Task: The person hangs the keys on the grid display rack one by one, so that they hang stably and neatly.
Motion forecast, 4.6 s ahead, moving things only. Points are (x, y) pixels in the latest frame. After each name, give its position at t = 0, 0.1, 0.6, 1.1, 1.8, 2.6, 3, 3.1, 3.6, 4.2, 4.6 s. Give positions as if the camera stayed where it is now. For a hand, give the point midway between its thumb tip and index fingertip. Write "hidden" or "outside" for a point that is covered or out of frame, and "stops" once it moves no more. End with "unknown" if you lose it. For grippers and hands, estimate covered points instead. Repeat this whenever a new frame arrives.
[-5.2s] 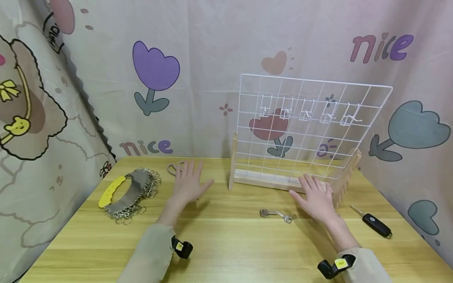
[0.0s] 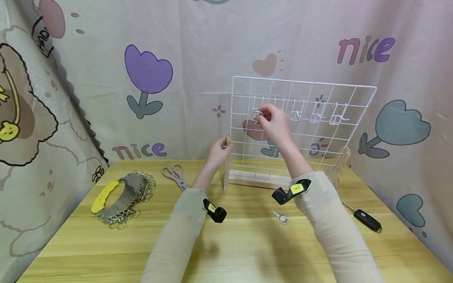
silver key on a ring: (282, 218) (282, 218) (282, 218) (282, 218) (282, 218) (280, 218) (280, 218) (280, 218) (287, 196) (293, 160) (292, 133)
right hand: (255, 113) (255, 115) (266, 135) (281, 170) (279, 214) (277, 221) (279, 219) (281, 217) (286, 193) (292, 152) (292, 123)

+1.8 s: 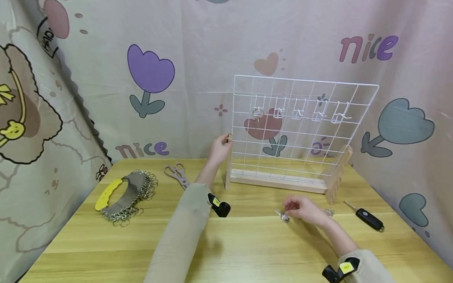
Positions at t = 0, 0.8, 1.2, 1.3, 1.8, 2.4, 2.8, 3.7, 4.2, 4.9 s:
silver key on a ring: (283, 216) (281, 216) (281, 217) (282, 216) (288, 195) (294, 159) (294, 132) (281, 119) (278, 120) (278, 120)
right hand: (281, 213) (278, 220) (281, 218) (282, 215) (287, 191) (293, 151) (294, 122) (281, 107) (286, 105) (313, 122)

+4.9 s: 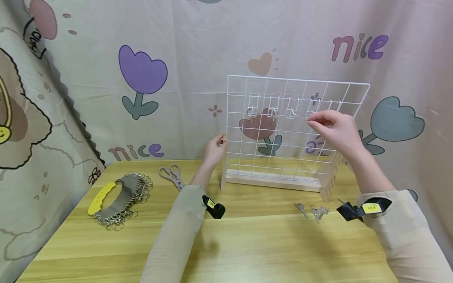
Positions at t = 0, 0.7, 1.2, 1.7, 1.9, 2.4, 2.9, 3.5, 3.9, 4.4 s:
long silver key on a small ring: (301, 209) (301, 209) (301, 209) (301, 209) (301, 209) (301, 206) (297, 193) (299, 166) (300, 149) (297, 130)
right hand: (306, 122) (306, 183) (298, 202) (297, 207) (297, 208) (298, 204) (299, 191) (302, 159) (303, 141) (299, 121)

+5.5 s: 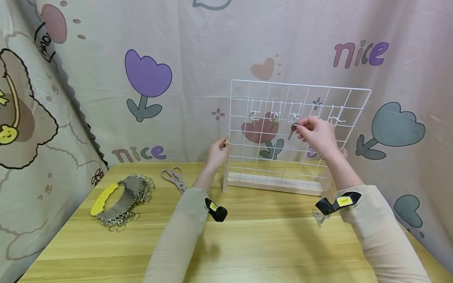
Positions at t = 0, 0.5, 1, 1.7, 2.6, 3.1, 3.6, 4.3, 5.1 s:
square-headed metal key on a ring: (317, 217) (317, 217) (317, 217) (317, 217) (317, 216) (316, 219) (312, 216) (313, 214) (320, 196)
right hand: (296, 126) (307, 149) (319, 177) (319, 207) (312, 213) (313, 215) (314, 215) (316, 209) (321, 190)

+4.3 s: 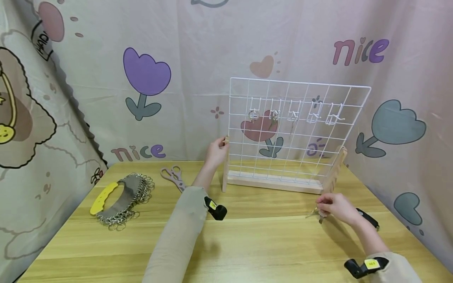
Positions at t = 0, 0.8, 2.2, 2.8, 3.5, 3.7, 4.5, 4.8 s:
square-headed metal key on a ring: (313, 212) (320, 194) (323, 141) (319, 127) (314, 128) stops
right hand: (315, 207) (320, 189) (325, 131) (322, 116) (318, 118) (317, 121) (325, 162) (325, 183)

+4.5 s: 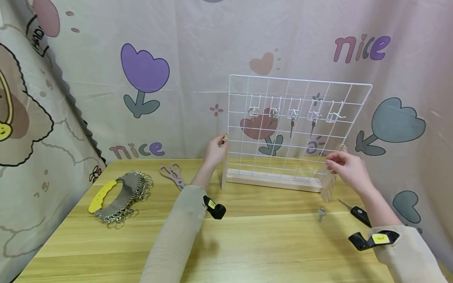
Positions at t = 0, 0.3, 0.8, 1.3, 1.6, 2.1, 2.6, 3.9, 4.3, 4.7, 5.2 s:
round-headed silver key on a ring: (321, 213) (321, 213) (321, 213) (321, 213) (321, 214) (320, 214) (320, 213) (329, 163) (333, 150) (338, 133) (341, 126)
right hand: (325, 161) (325, 181) (323, 204) (321, 210) (320, 210) (320, 212) (324, 211) (331, 156) (335, 141) (341, 123) (345, 115)

